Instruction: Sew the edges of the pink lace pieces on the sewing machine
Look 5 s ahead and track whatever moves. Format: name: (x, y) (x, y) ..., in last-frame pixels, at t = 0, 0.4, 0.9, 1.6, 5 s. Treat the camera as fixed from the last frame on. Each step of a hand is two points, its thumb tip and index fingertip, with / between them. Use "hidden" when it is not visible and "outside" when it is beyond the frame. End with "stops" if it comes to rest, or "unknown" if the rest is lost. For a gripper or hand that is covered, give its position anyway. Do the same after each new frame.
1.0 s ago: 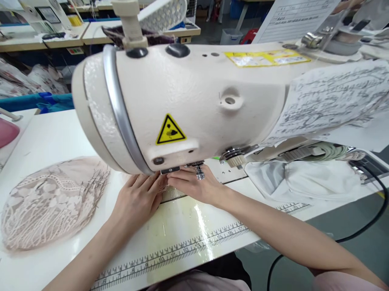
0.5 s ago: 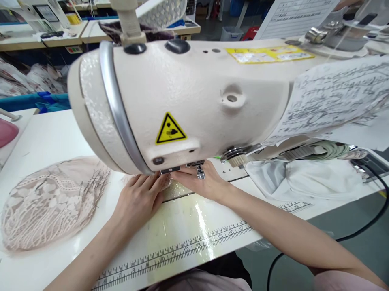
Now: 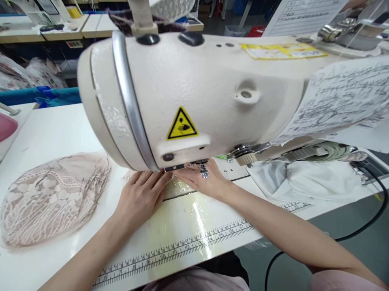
right hand: (179, 172)/(172, 169) (175, 181)/(165, 172) (174, 180)/(163, 169) (173, 181)/(167, 169) unknown

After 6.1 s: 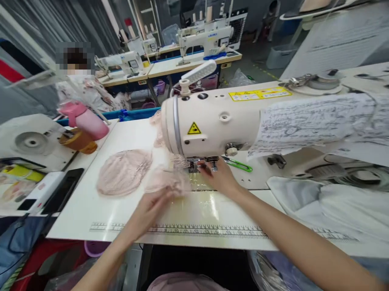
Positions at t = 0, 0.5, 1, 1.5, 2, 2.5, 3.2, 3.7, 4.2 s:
pink lace piece: (167, 183) (187, 196) (185, 186) (185, 183) (185, 181) (186, 179) (177, 172) (184, 173) (187, 178)
left hand: (165, 193)/(169, 198) (194, 196)/(196, 184) (190, 180)/(195, 168) (187, 176)/(193, 166) (188, 175)/(193, 165) (189, 175)/(194, 165) (168, 190)/(172, 182) (179, 171)/(187, 176) (184, 177)/(193, 169)
right hand: (200, 166)/(197, 165) (204, 173)/(196, 177) (203, 169)/(198, 174) (202, 167)/(198, 172) (201, 167)/(196, 169) (204, 167)/(197, 169) (200, 180)/(194, 177) (195, 177)/(194, 171) unknown

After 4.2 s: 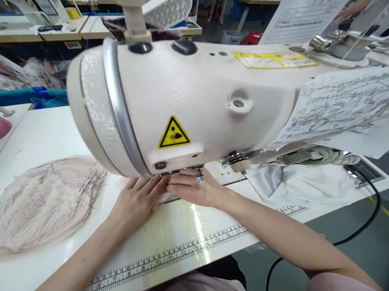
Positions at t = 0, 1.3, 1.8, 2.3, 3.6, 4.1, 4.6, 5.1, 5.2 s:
pink lace piece: (162, 192) (159, 191) (162, 189) (163, 191) (160, 190) (159, 185) (155, 182) (150, 183) (150, 183)

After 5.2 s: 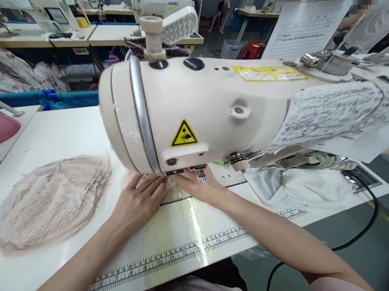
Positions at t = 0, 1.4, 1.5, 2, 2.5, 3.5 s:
pink lace piece: (154, 183) (153, 189) (154, 190) (157, 191) stops
left hand: (162, 190)/(167, 184) (166, 204)/(169, 179) (166, 205)/(170, 178) (163, 203)/(171, 179) (162, 199)/(170, 179) (164, 196)/(170, 176)
right hand: (184, 176)/(171, 174) (175, 199)/(171, 203) (174, 199)/(170, 203) (170, 201)/(168, 202) (169, 201)/(170, 203) (179, 186)/(176, 193)

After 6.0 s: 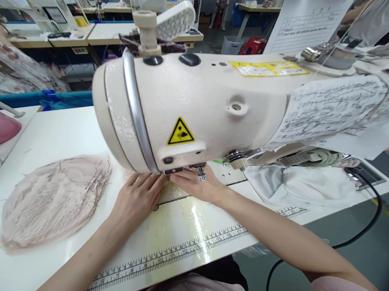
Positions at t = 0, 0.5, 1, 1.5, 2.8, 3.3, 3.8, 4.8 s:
pink lace piece: (149, 178) (146, 176) (142, 174) (148, 176) (147, 173) (136, 160) (123, 146) hidden

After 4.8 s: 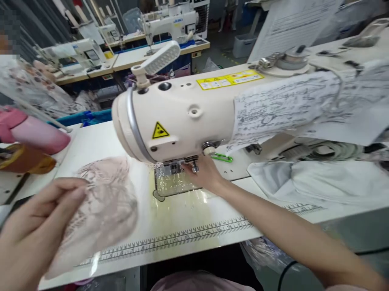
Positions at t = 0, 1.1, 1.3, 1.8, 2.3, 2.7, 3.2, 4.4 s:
pink lace piece: hidden (166, 201) (166, 199) (167, 198) (167, 196) (164, 189) (163, 187) (162, 182)
right hand: (186, 164)/(186, 168) (190, 174)/(176, 168) (192, 173)/(177, 168) (191, 171)/(180, 169) (188, 169)/(179, 168) (190, 172)/(179, 174) (188, 179)/(187, 187) (179, 191)/(179, 187)

